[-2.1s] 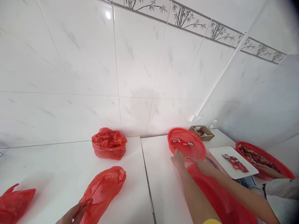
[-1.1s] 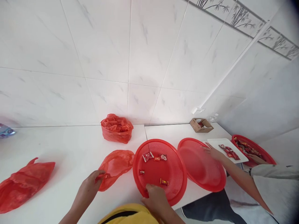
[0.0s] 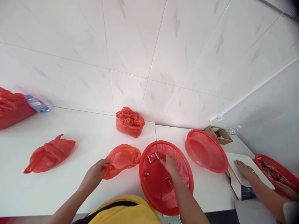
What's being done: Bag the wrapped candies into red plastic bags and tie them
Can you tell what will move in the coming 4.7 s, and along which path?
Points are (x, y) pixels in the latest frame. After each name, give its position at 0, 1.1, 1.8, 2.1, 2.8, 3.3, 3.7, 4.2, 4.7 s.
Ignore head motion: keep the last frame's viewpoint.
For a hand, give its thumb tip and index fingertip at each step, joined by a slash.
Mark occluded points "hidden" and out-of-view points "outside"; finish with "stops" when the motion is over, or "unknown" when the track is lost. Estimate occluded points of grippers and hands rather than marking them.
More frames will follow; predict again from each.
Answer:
red plastic bag: (121, 160) (122, 159) (119, 158) (118, 158) (116, 159) (113, 161) (111, 161) (108, 159) (107, 176)
bunch of wrapped candies: (157, 157) hidden (118, 160) (118, 160) (118, 160) (118, 160) (118, 160) (118, 160) hidden
left hand: (104, 168)/(110, 164) (104, 169)/(110, 167) (103, 169)/(110, 166) (103, 166)/(110, 163) (101, 166)/(99, 169) (101, 167)/(98, 170) (94, 168)/(93, 171) (77, 155)/(79, 154) (81, 154)/(85, 155)

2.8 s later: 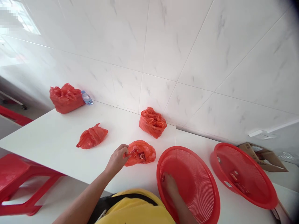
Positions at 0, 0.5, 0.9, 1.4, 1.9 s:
red plastic bag: (140, 153) (137, 154) (135, 154) (135, 151) (135, 164)
left hand: (128, 156)/(126, 158) (127, 156)/(125, 158) (123, 155)/(121, 157) (114, 141)/(115, 141) (117, 141)/(119, 143)

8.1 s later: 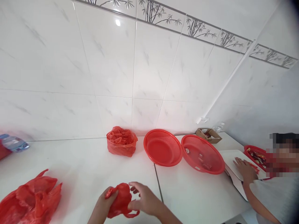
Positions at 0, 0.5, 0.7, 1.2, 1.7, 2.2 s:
red plastic bag: (120, 200) (132, 188) (126, 183) (129, 191) (130, 198) (130, 205)
left hand: (120, 191)/(117, 195) (117, 181)/(115, 184) (105, 178)/(104, 180) (110, 193)/(111, 176) (109, 183)/(109, 188) (110, 184)/(111, 188)
right hand: (131, 204)/(130, 183) (151, 180)/(153, 184) (152, 178)/(152, 181) (148, 194)/(148, 193) (147, 195)/(153, 208) (149, 207)/(150, 209)

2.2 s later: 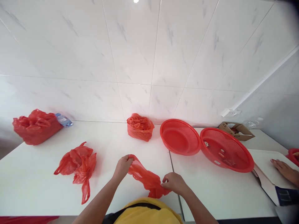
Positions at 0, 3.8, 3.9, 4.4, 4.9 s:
red plastic basket: (227, 149) (177, 156) (183, 159) (196, 177) (197, 180)
red plastic bag: (148, 179) (120, 160) (125, 158) (147, 156) (144, 164)
bunch of wrapped candies: (224, 157) (224, 157) (224, 157) (224, 157) (203, 186)
left hand: (132, 159)/(132, 162) (115, 153)/(115, 152) (120, 152)/(120, 151) (136, 148)/(135, 146) (132, 155)/(131, 152)
right hand: (164, 184)/(165, 186) (193, 177)/(193, 173) (198, 180)/(199, 177) (212, 200)/(221, 196) (191, 192)/(191, 184)

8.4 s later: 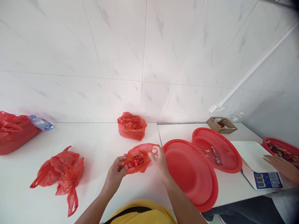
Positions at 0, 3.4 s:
red plastic bag: (139, 159) (136, 185)
left hand: (128, 167)/(126, 160) (133, 184)/(133, 182)
right hand: (151, 153)/(153, 148) (140, 169)/(138, 169)

